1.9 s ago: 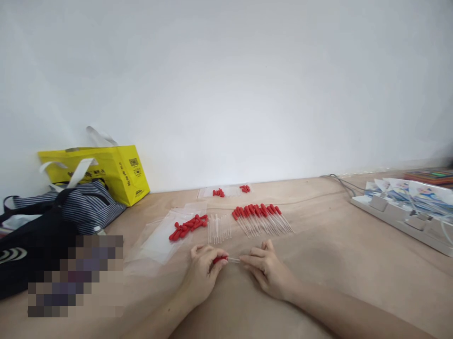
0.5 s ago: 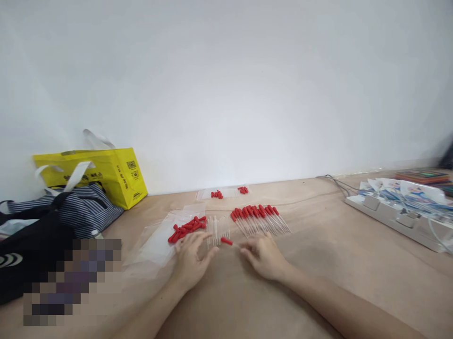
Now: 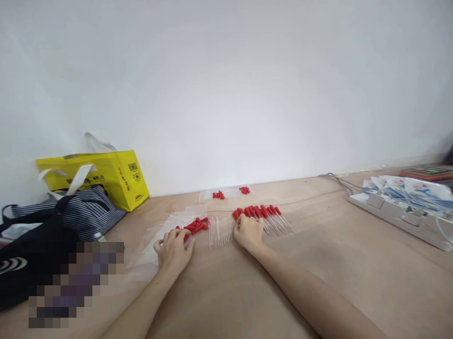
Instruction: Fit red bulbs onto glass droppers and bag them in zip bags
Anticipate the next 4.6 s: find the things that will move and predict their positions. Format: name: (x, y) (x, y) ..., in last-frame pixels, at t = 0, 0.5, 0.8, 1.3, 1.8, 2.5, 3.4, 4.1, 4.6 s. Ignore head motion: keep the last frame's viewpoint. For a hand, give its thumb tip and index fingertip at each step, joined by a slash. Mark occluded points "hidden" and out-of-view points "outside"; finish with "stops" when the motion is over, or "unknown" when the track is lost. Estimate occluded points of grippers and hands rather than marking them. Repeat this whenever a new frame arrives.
red rubber bulb: hidden hidden hidden hidden (190, 246) (229, 253) (220, 251) (228, 252) (223, 255)
glass dropper tube: hidden hidden hidden (249, 245) (248, 254) (245, 250) (248, 250) (245, 248) (239, 257)
left hand: (191, 238)/(190, 235) (190, 234)/(190, 233) (191, 233)/(191, 236) (202, 252)/(201, 257) (182, 251)/(195, 246) (227, 255)/(233, 256) (223, 254)/(224, 250) (230, 256)/(224, 255) (230, 256)/(232, 254)
right hand: (240, 224)/(240, 224) (232, 224)/(234, 227) (231, 225)/(233, 228) (254, 249)/(257, 252) (257, 257)/(258, 259) (256, 255)/(244, 253) (257, 252)/(250, 255) (254, 254)/(247, 254) (250, 265)/(240, 264)

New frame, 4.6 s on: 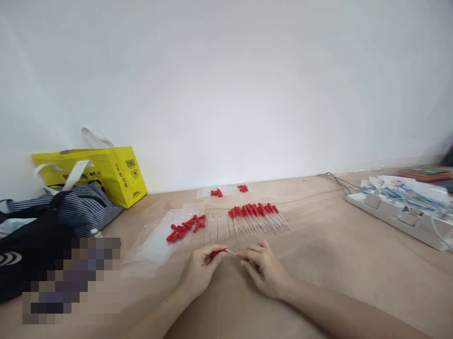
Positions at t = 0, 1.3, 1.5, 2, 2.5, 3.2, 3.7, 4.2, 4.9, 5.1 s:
red rubber bulb: (219, 252) hidden hidden (226, 232) hidden hidden hidden hidden hidden hidden
glass dropper tube: (234, 254) (234, 261) (234, 262) (239, 239) hidden hidden hidden hidden hidden hidden
red rubber bulb: hidden hidden hidden hidden hidden (205, 231) (215, 261) (220, 254) stops
left hand: (225, 254)/(228, 251) (229, 263)/(236, 263) (229, 262)/(236, 262) (214, 247)/(213, 233) (190, 235)/(189, 232) (197, 236)/(198, 239) (203, 256)/(224, 256) (220, 258)/(222, 259) (226, 257)/(229, 260) (226, 257)/(229, 262)
right hand: (245, 262)/(235, 261) (241, 261)/(236, 269) (239, 259)/(235, 271) (248, 241)/(242, 243) (247, 219)/(246, 221) (233, 223)/(232, 224) (254, 249)/(256, 251) (246, 253)/(251, 253) (244, 253)/(244, 261) (244, 255)/(243, 262)

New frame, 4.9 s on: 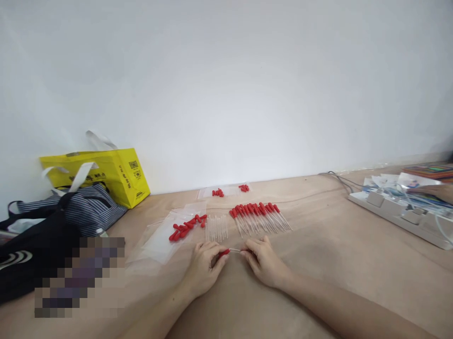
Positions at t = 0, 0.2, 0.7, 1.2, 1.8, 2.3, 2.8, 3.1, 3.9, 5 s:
red rubber bulb: (224, 252) (224, 254) (225, 259) (225, 261) (219, 260) (228, 219) (226, 216) stops
glass dropper tube: (236, 250) (236, 254) (236, 258) (235, 260) (234, 260) (233, 229) hidden hidden (231, 228) (231, 228)
glass dropper tube: hidden hidden hidden hidden hidden hidden hidden hidden (255, 236) (237, 254)
left hand: (227, 256)/(230, 259) (227, 256)/(230, 261) (228, 261)/(231, 267) (229, 262)/(230, 268) (223, 260)/(223, 266) (189, 232)/(190, 229) (184, 232)/(186, 226) (184, 232)/(185, 229) (221, 259)/(231, 256) (226, 253)/(228, 255)
right hand: (244, 252)/(245, 260) (245, 253)/(244, 261) (245, 256)/(243, 263) (241, 257)/(238, 265) (245, 258)/(244, 264) (239, 229)/(240, 237) (229, 224)/(231, 227) (226, 225)/(229, 228) (265, 242)/(254, 240) (248, 259)/(244, 266)

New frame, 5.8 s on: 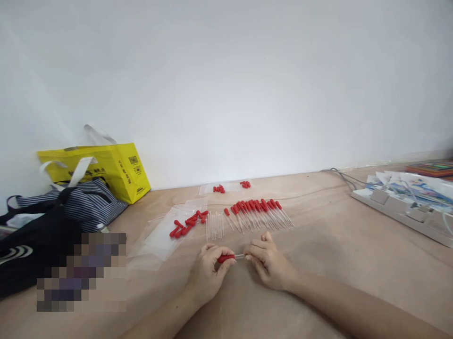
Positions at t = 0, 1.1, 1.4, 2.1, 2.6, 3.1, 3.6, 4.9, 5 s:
red rubber bulb: (226, 258) (231, 211) hidden hidden hidden hidden hidden hidden hidden
glass dropper tube: (241, 256) (236, 220) hidden hidden hidden hidden hidden hidden hidden
red rubber bulb: hidden hidden hidden (205, 234) (225, 247) (223, 248) (225, 257) hidden hidden
glass dropper tube: hidden hidden hidden hidden (243, 240) (238, 248) (239, 255) hidden hidden
left hand: (231, 258)/(233, 259) (190, 231)/(187, 227) (187, 231)/(185, 232) (203, 237)/(204, 236) (226, 250)/(230, 250) (227, 250)/(230, 250) (231, 258)/(232, 260) (186, 231)/(186, 226) (186, 230)/(189, 224)
right hand: (250, 256)/(245, 262) (236, 216)/(237, 218) (235, 217)/(235, 219) (236, 221)/(235, 219) (260, 248)/(245, 244) (250, 256)/(239, 255) (256, 259)/(242, 259) (231, 219)/(234, 221) (231, 219)/(235, 219)

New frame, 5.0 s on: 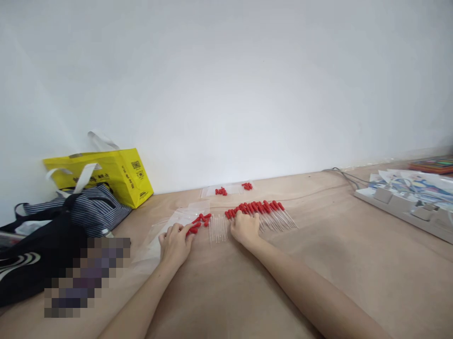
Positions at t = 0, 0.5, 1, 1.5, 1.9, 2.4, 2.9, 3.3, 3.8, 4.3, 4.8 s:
red rubber bulb: hidden hidden (216, 244) (229, 252) (227, 250) (232, 258) (232, 260) (232, 265) (231, 240) hidden hidden
glass dropper tube: hidden hidden (236, 223) (247, 248) (241, 249) (243, 257) (243, 258) (243, 262) (243, 245) hidden hidden
left hand: (190, 233)/(193, 227) (198, 230)/(203, 229) (218, 245)/(219, 231) (233, 254)/(235, 252) (232, 251)/(235, 251) (232, 260)/(238, 263) (234, 262)/(238, 266) (237, 264)/(239, 271) (217, 242)/(220, 235) (190, 238)/(189, 236) (189, 237)/(189, 235)
right hand: (234, 221)/(238, 221) (226, 225)/(228, 227) (243, 228)/(242, 230) (257, 254)/(245, 251) (253, 258)/(242, 255) (263, 257)/(251, 262) (261, 262)/(250, 262) (253, 261)/(247, 265) (250, 248)/(246, 252) (240, 220)/(240, 220) (229, 223)/(231, 225)

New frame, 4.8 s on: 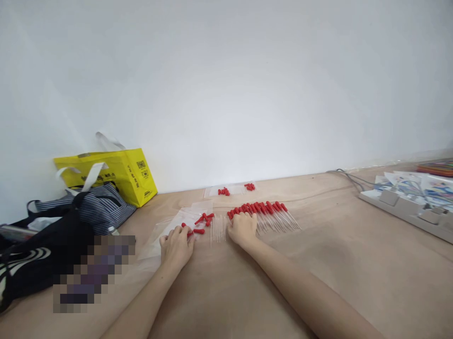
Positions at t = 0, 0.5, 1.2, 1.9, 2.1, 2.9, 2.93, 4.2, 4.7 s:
red rubber bulb: hidden hidden (235, 251) (234, 249) (232, 251) (238, 262) (238, 261) hidden hidden
glass dropper tube: hidden hidden (254, 249) (248, 251) (246, 254) (250, 260) (250, 259) hidden hidden
bunch of red bulbs: (199, 224) (199, 224) (199, 224) (199, 224) (199, 224) (199, 224) (199, 224) (209, 219) (215, 220)
left hand: (192, 235)/(192, 234) (201, 231)/(203, 231) (238, 255)/(233, 254) (240, 251)/(242, 249) (238, 252)/(240, 251) (244, 262)/(248, 266) (244, 262)/(248, 266) (206, 218)/(207, 213) (218, 219)/(221, 223)
right hand: (232, 223)/(234, 225) (240, 225)/(239, 223) (265, 252)/(257, 254) (258, 260)/(247, 258) (258, 262)/(248, 263) (261, 259)/(252, 264) (260, 258)/(252, 263) (232, 226)/(233, 228) (230, 229)/(232, 232)

